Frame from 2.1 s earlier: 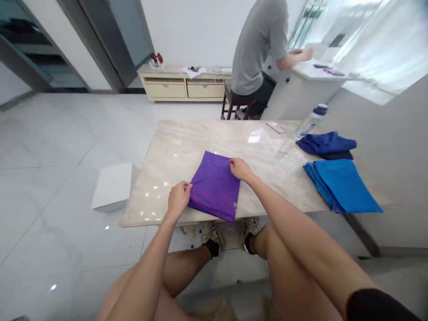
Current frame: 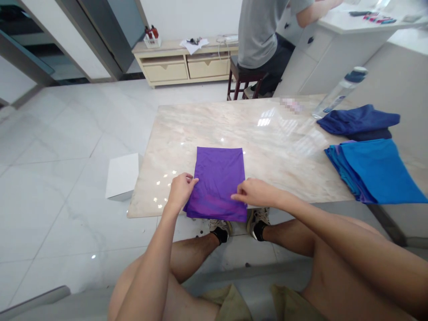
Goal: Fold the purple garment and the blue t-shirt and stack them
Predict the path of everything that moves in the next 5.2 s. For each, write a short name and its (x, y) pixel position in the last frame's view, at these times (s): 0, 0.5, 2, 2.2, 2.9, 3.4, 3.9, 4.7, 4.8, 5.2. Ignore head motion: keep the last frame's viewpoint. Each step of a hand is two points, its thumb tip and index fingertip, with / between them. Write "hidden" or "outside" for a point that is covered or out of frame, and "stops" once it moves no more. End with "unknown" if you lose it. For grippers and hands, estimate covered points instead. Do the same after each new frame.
purple garment: (218, 183) (218, 183) (219, 163) (221, 178) (226, 185) (225, 185) (227, 185) (230, 184) (226, 182) (176, 184)
left hand: (196, 179)/(194, 179) (203, 172)/(201, 178) (185, 153)/(174, 160) (191, 157)/(181, 163) (200, 188)/(196, 196) (199, 179)/(197, 179) (204, 190)/(200, 197) (210, 174)/(206, 175) (206, 172)/(203, 173) (153, 192)/(151, 199)
right hand: (233, 197)/(241, 199) (237, 173)/(242, 178) (255, 139)/(263, 145) (247, 144)/(257, 151) (254, 174)/(258, 178) (247, 185)/(256, 190) (253, 182)/(257, 187) (255, 163)/(258, 164) (253, 160)/(255, 161) (243, 166)/(247, 164)

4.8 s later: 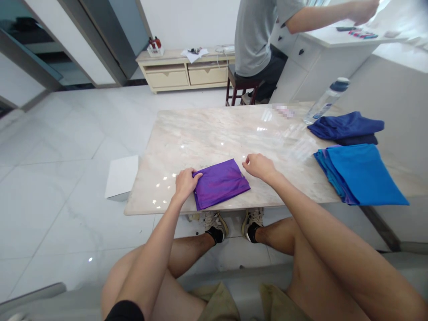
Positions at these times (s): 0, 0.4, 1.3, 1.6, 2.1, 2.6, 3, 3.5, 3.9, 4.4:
purple garment: (220, 184) (171, 185) (165, 181) (155, 180) (152, 182) (150, 186) stops
bright blue t-shirt: (365, 174) (365, 174) (365, 174) (365, 174) (365, 174) (365, 174) (365, 174) (365, 174) (365, 167) (379, 171)
left hand: (200, 173)/(197, 175) (149, 192)/(148, 198) (160, 201)/(162, 198) (148, 199)/(151, 196) (159, 206)/(160, 203) (166, 213)/(169, 215) (213, 213)/(213, 216) (254, 253)/(261, 241) (233, 245)/(242, 234) (232, 242)/(235, 232)
right hand: (244, 163)/(247, 164) (235, 168)/(239, 166) (232, 179)/(235, 174) (232, 178)/(234, 173) (230, 179)/(233, 174) (238, 179)/(238, 174) (287, 222)/(279, 209) (337, 228)/(325, 215) (349, 181)/(355, 180) (427, 148)/(411, 152)

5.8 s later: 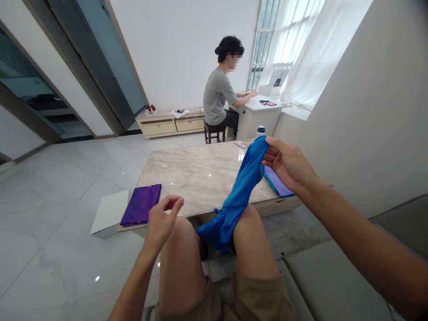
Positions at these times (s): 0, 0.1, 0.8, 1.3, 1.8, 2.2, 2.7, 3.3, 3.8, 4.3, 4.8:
bright blue t-shirt: (239, 196) (237, 184) (224, 186) (212, 197) (197, 153) (195, 122) (212, 180) (215, 186) (216, 187) (217, 198) (215, 189)
left hand: (184, 200)/(182, 200) (219, 204)/(210, 188) (178, 175)/(172, 177) (125, 144)/(128, 146) (141, 93)/(141, 95) (151, 102)/(151, 102) (181, 209)/(185, 207) (181, 217)/(187, 215) (178, 214)/(184, 212) (175, 227)/(177, 229) (192, 196)/(190, 197)
right hand: (261, 135)/(263, 144) (255, 131)/(256, 142) (333, 81)/(314, 98) (270, 150)/(275, 144) (228, 80)/(238, 88) (248, 94)/(252, 98) (250, 188)/(247, 189) (258, 205)/(251, 203) (269, 206)/(265, 206) (265, 211)/(261, 213) (228, 189)/(223, 181)

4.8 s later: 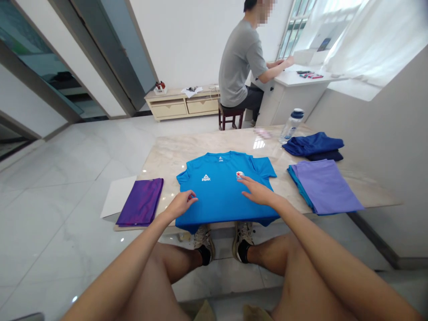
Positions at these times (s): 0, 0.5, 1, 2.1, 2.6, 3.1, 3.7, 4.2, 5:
bright blue t-shirt: (225, 191) (225, 191) hidden (235, 195) (228, 195) stops
left hand: (197, 199)/(195, 198) (200, 208)/(199, 205) unknown
right hand: (243, 194)/(236, 182) (250, 206)/(248, 190) (248, 201)/(246, 195) (246, 201)/(244, 196) (247, 196)/(245, 192) (245, 194)/(244, 192) (246, 193)/(245, 191) (248, 196)/(245, 193) (237, 197)/(236, 194)

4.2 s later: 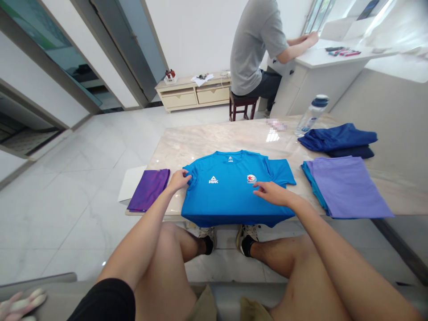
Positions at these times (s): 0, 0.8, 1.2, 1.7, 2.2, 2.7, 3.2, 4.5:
left hand: (189, 177)/(188, 177) (189, 182)/(188, 182) (181, 190)/(172, 194) (181, 185)/(177, 185) (176, 178)/(174, 177) (205, 166)/(203, 161) (218, 190)/(214, 186) (214, 188)/(211, 186)
right hand: (254, 191)/(251, 187) (242, 191)/(241, 188) (241, 192)/(241, 188) (250, 193)/(250, 192) (255, 193)/(253, 191) (257, 193)/(255, 191) (286, 176)/(296, 175) (262, 170)/(265, 167)

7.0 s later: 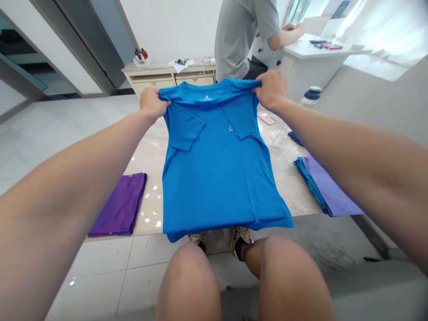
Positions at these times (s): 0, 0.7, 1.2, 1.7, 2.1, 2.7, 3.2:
left hand: (174, 100)/(166, 101) (179, 183)/(183, 179) (185, 186)/(190, 187) (185, 197)/(191, 199) (184, 207)/(190, 212) (201, 204)/(205, 201) (204, 199)/(205, 201)
right hand: (249, 82)/(256, 87) (260, 171)/(256, 171) (248, 177)/(244, 169) (264, 179)/(258, 181) (262, 187)/(256, 184) (249, 197)/(247, 197) (245, 191)/(246, 193)

